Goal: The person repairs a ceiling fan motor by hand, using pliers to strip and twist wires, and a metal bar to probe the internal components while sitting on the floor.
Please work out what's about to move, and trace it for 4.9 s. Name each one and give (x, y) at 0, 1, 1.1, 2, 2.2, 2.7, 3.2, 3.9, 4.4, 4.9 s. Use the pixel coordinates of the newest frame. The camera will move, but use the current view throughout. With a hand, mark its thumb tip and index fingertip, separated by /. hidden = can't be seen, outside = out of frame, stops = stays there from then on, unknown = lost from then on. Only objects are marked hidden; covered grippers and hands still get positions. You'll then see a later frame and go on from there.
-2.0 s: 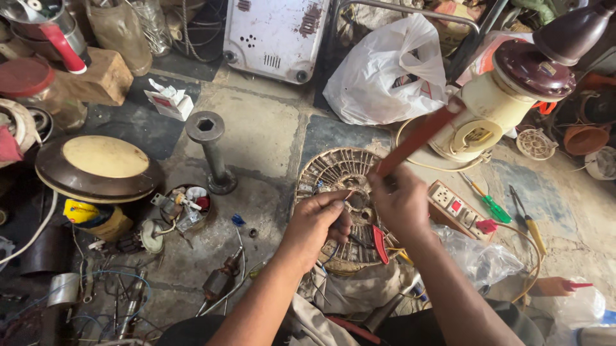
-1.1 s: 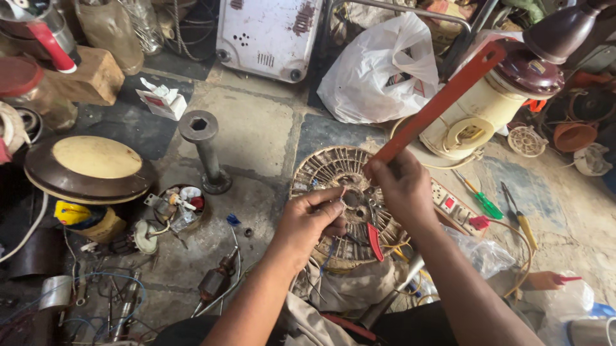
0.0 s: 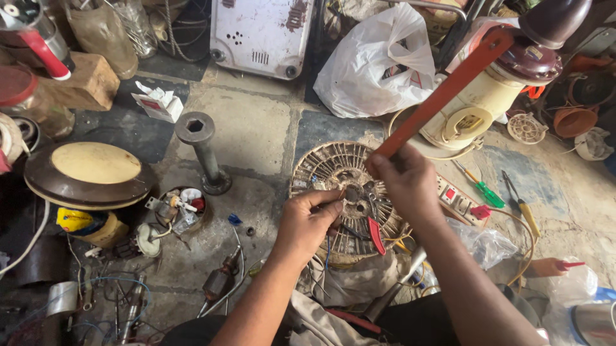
orange hacksaw blade: (441, 96) (465, 243) (466, 253) (397, 260) (396, 247) (432, 219) (402, 215) (419, 259) (433, 296) (458, 260)
left hand: (341, 206)/(345, 197) (336, 197)/(334, 190) (334, 197)/(332, 193) (356, 207)/(354, 204) (354, 212)/(354, 206) (353, 217)/(354, 211) (349, 212)/(349, 207) (321, 197)/(323, 195) (341, 197)/(337, 191) (348, 206)/(344, 202)
right hand: (368, 167)/(367, 162) (409, 192)/(405, 179) (413, 208)/(409, 191) (383, 224)/(375, 224) (379, 215)/(372, 219) (360, 224)/(373, 225) (385, 229)/(404, 218) (442, 204)/(432, 220) (378, 223)/(373, 200) (356, 215)/(354, 200)

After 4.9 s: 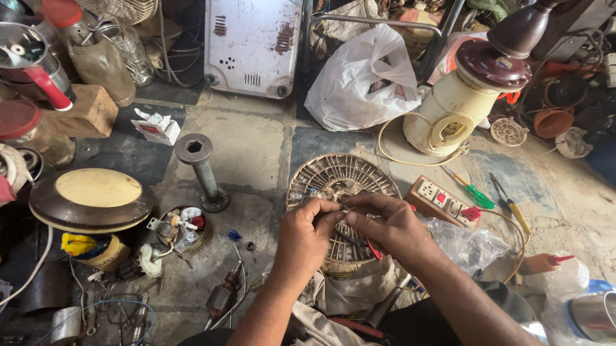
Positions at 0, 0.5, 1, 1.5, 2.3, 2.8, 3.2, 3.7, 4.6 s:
orange hacksaw blade: (448, 254) (467, 219) (362, 221) hidden hidden (377, 220) (420, 209) (446, 296) hidden
left hand: (341, 212)/(337, 208) (326, 206)/(327, 204) (342, 215)/(339, 213) (317, 206)/(315, 207) (337, 220)/(341, 213) (345, 216)/(343, 211) (348, 227)/(348, 225) (340, 215)/(340, 203) (325, 216)/(328, 212)
right hand: (349, 220)/(347, 206) (478, 155)/(467, 149) (351, 230)/(360, 230) (489, 175)/(471, 188) (361, 218)/(359, 233) (364, 239)/(376, 223) (354, 239)/(364, 234) (413, 242)/(409, 241) (420, 220)/(416, 219)

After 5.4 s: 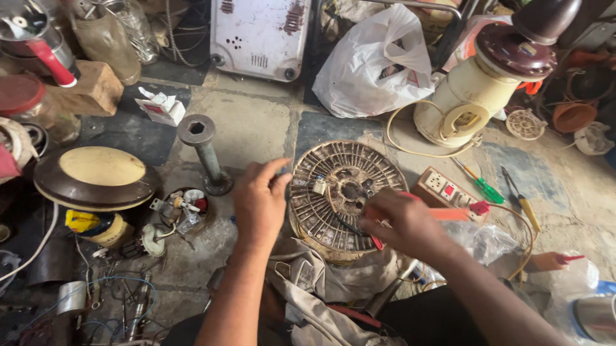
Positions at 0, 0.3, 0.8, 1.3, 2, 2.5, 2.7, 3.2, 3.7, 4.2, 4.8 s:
orange hacksaw blade: (438, 214) (394, 206) stops
small white switch with wires: (319, 186) (315, 184) (322, 183) (316, 183) (329, 178) (328, 181) (316, 176) (324, 174) (323, 175) (291, 169) (317, 177)
left hand: (289, 176)/(285, 162) (305, 188)/(297, 171) (324, 195)/(317, 190) (306, 185)/(302, 183) (323, 176)/(315, 174) (324, 176)/(317, 172) (308, 170)/(304, 167) (317, 176)/(312, 172) (319, 175)/(312, 172) (287, 164)/(284, 165) (314, 177)/(309, 176)
right hand: (370, 220)/(381, 210) (337, 220)/(339, 195) (333, 185)/(332, 188) (359, 172)/(355, 171) (340, 180)/(339, 176) (345, 188)/(344, 183) (336, 193)/(337, 175) (340, 177)/(334, 181) (340, 176)/(341, 176) (373, 158)/(376, 157) (339, 177)/(328, 185)

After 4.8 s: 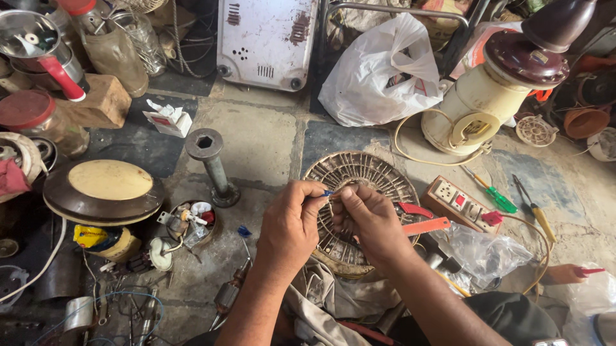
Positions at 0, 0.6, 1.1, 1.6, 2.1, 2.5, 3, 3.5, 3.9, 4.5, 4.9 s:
orange hacksaw blade: (406, 231) (406, 231) (406, 231) (406, 231) (406, 231) (410, 243) (403, 234) (436, 274) (451, 260) (444, 275) (517, 228)
small white switch with wires: (326, 198) (316, 198) (306, 197) (323, 203) (301, 195) (306, 200) (322, 207) (338, 219) (336, 219) (339, 217) (336, 213)
left hand: (322, 193)/(317, 192) (310, 188)/(304, 185) (308, 188)/(304, 188) (315, 190)/(308, 187) (288, 186)/(289, 179) (312, 194)/(315, 186) (329, 207)/(333, 199) (345, 223)/(350, 211) (347, 221)/(351, 209) (335, 204)/(345, 204) (338, 204)/(343, 205)
right hand: (348, 191)/(336, 199) (352, 192)/(341, 197) (395, 170)/(387, 182) (341, 205)/(341, 191) (390, 209)/(390, 203) (378, 239)/(377, 219) (391, 222)/(397, 217) (363, 200)/(390, 195) (371, 197)/(394, 192) (427, 203)/(422, 182) (461, 227)/(449, 214)

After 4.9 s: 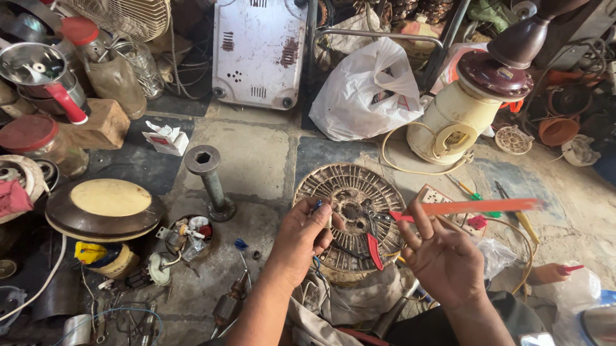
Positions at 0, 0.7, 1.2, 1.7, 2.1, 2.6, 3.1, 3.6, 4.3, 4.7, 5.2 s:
orange hacksaw blade: (467, 207) (446, 205) (446, 209) (468, 216) (453, 195) (442, 197) (434, 181) (403, 190) (412, 189) (496, 226) (475, 205)
small white switch with wires: (324, 214) (333, 221) (333, 221) (333, 217) (335, 212) (334, 213) (336, 216) (339, 218) (347, 226) (333, 219) (338, 218)
left hand: (326, 206)/(331, 207) (326, 206)/(344, 209) (322, 207)/(338, 213) (348, 216)/(343, 204) (338, 214)/(345, 206) (337, 218)/(343, 212) (338, 220)/(335, 185) (341, 222)/(341, 186) (350, 228)/(359, 196) (342, 218)/(339, 203) (347, 224)/(355, 209)
right hand: (439, 223)/(427, 212) (368, 197)/(363, 192) (369, 197)/(363, 191) (399, 196)/(390, 190) (370, 200)/(364, 193) (374, 194)/(367, 188) (396, 187)/(379, 186) (358, 219)/(360, 209) (373, 226)/(377, 219) (411, 216)/(414, 208) (373, 209)/(375, 201)

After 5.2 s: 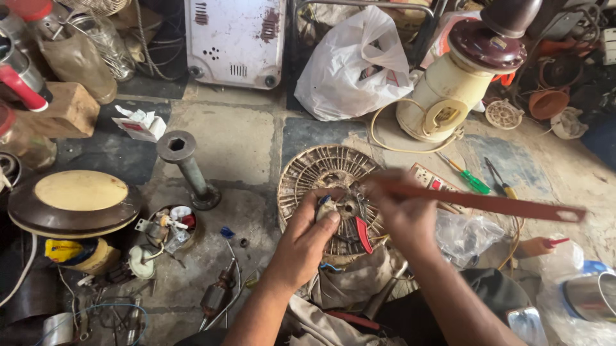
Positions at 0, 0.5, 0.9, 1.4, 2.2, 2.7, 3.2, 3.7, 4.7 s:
orange hacksaw blade: (476, 201) (480, 203) (432, 151) (444, 129) (479, 203) (468, 207) (485, 188) (481, 150) (488, 151)
small white switch with wires: (326, 209) (325, 208) (341, 211) (340, 211) (335, 209) (336, 207) (334, 202) (330, 208) (329, 206)
left hand: (336, 215)/(344, 198) (333, 214)/(339, 199) (347, 218)/(336, 176) (347, 213)/(352, 197) (342, 216)/(349, 193) (340, 216)/(346, 192) (329, 206)/(337, 185) (338, 214)/(343, 194) (338, 213)/(343, 195)
right hand: (363, 198)/(365, 189) (367, 196)/(373, 188) (381, 202)/(367, 194) (374, 181)/(371, 185) (391, 185)/(384, 180) (384, 183)/(377, 174) (393, 172)/(389, 162) (373, 172)/(368, 165) (377, 169)/(373, 161)

